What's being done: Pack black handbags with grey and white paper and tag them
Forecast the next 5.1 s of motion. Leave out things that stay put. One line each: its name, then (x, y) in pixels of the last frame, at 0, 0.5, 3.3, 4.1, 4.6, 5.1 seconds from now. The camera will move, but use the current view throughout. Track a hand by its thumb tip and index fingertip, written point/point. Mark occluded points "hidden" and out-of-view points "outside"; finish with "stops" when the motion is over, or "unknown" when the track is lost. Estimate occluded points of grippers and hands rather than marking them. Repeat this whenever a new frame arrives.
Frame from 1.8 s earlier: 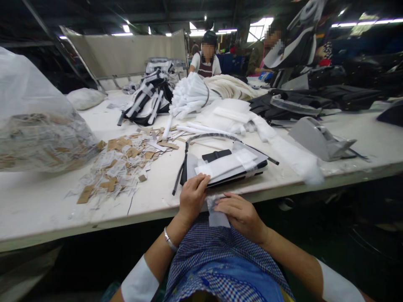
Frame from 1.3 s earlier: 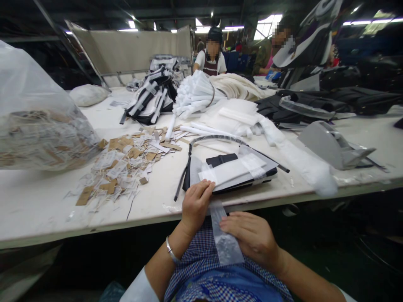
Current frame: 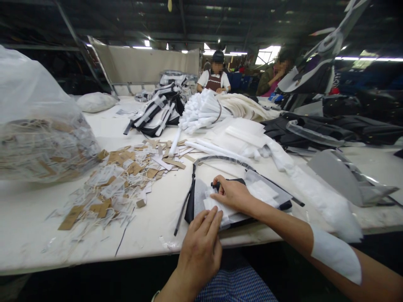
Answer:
piece of clear tape: hidden hidden outside (229, 152) hidden hidden
left hand: (216, 236)/(223, 212) (220, 226)/(220, 209) (212, 224)/(215, 203) (214, 224)/(213, 205) stops
right hand: (213, 195)/(214, 186) (215, 185)/(216, 181) outside/(393, 212) (252, 152)/(257, 173) unknown

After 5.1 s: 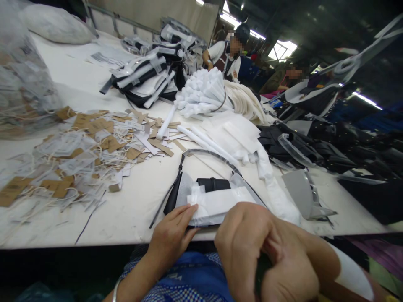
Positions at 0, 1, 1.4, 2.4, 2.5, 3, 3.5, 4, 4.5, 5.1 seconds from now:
left hand: (192, 223)/(196, 207) (193, 225)/(196, 205) (194, 226)/(198, 213) stops

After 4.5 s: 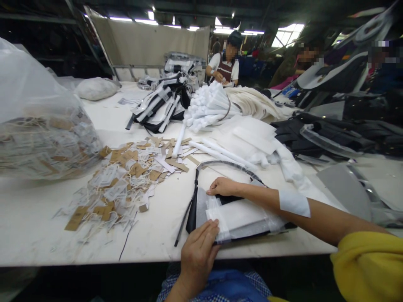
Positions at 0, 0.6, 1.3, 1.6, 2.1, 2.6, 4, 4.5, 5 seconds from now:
black handbag wrapped in grey and white paper: (238, 215) (238, 215) (238, 213) (238, 208) (241, 212) (256, 217) hidden hidden (254, 195)
coiled wrapped shoulder strap: hidden hidden hidden hidden hidden hidden (259, 119) (256, 114) (346, 136)
left hand: (216, 240)/(219, 227) (218, 240)/(220, 227) (194, 202)/(189, 194) (175, 199)/(177, 178) (232, 180)/(228, 184) (203, 177)/(203, 162) unknown
right hand: (204, 193)/(215, 198) (207, 201)/(207, 193) (271, 196)/(271, 189) (284, 192)/(285, 173) (272, 187)/(275, 172) (299, 169)/(314, 146) (257, 124)/(256, 124) (255, 114)/(254, 114) (381, 133)/(343, 128)

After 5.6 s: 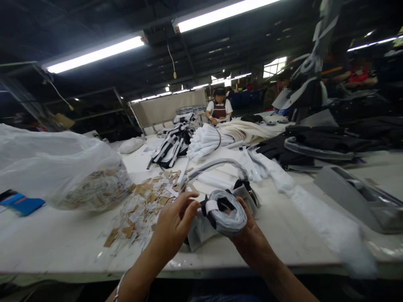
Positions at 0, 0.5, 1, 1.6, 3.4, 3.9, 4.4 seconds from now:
coiled wrapped shoulder strap: (225, 212) (220, 215) (206, 196) (197, 185) hidden hidden hidden
brown and white cardboard strip: hidden hidden hidden hidden (401, 205) (394, 197) (344, 180)
left hand: (196, 199)/(198, 194) (220, 234)/(219, 203) (195, 174)/(198, 178) (198, 177)/(196, 173) unknown
right hand: (238, 221)/(234, 199) (214, 238)/(216, 220) (202, 199)/(201, 190) (193, 186)/(192, 180) outside outside (349, 183)/(345, 187)

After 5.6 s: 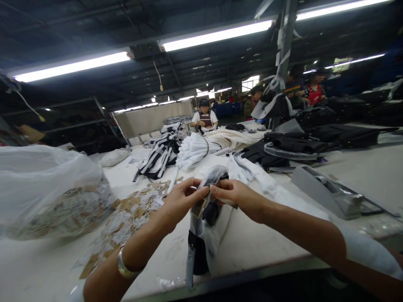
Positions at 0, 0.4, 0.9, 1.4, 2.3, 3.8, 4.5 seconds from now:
black handbag wrapped in grey and white paper: (208, 231) (207, 231) (205, 232) (208, 233) (217, 234) (231, 220) (230, 219)
coiled wrapped shoulder strap: (211, 201) (209, 201) (207, 200) (210, 203) (217, 203) (209, 190) (209, 190)
brown and white cardboard strip: (210, 190) (199, 183) (209, 189) (207, 188) (207, 192) (204, 190) (204, 189)
left hand: (212, 188)/(209, 189) (208, 186)/(187, 168) (205, 185)/(176, 168) (209, 189)/(198, 171) (205, 192)/(208, 182) (206, 188)/(201, 184) (207, 187)/(200, 184)
right hand: (211, 187)/(206, 192) (208, 188)/(204, 191) (222, 186)/(215, 189) (210, 191)/(206, 188) (213, 191)/(211, 194) (304, 180)/(301, 178) (335, 179)/(335, 185)

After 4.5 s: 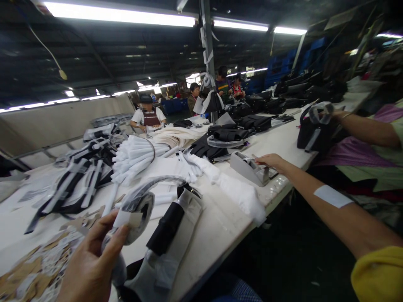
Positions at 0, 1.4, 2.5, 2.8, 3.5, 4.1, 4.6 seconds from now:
black handbag wrapped in grey and white paper: (169, 243) (166, 250) (128, 299) (135, 300) (143, 294) (138, 299) (130, 298)
coiled wrapped shoulder strap: (137, 216) (133, 216) (139, 233) (143, 232) (145, 225) (140, 230) (144, 227)
brown and white cardboard strip: (128, 220) (127, 218) (128, 226) (133, 224) (135, 227) (132, 232) (137, 236)
piece of clear tape: (254, 160) (245, 183) (132, 225) (136, 225) (136, 227) (133, 232) hidden
left hand: (127, 218)/(124, 212) (126, 220)/(124, 208) (130, 233)/(131, 219) (133, 232)/(133, 220) (132, 233)/(133, 222) (132, 238)/(131, 227) (99, 262)/(86, 225)
right hand: (254, 159)/(255, 163) (248, 183)/(244, 185) (137, 225)/(146, 183) (141, 225)/(150, 184) (148, 224)/(148, 187) (136, 241)/(157, 187) (133, 224)/(162, 182)

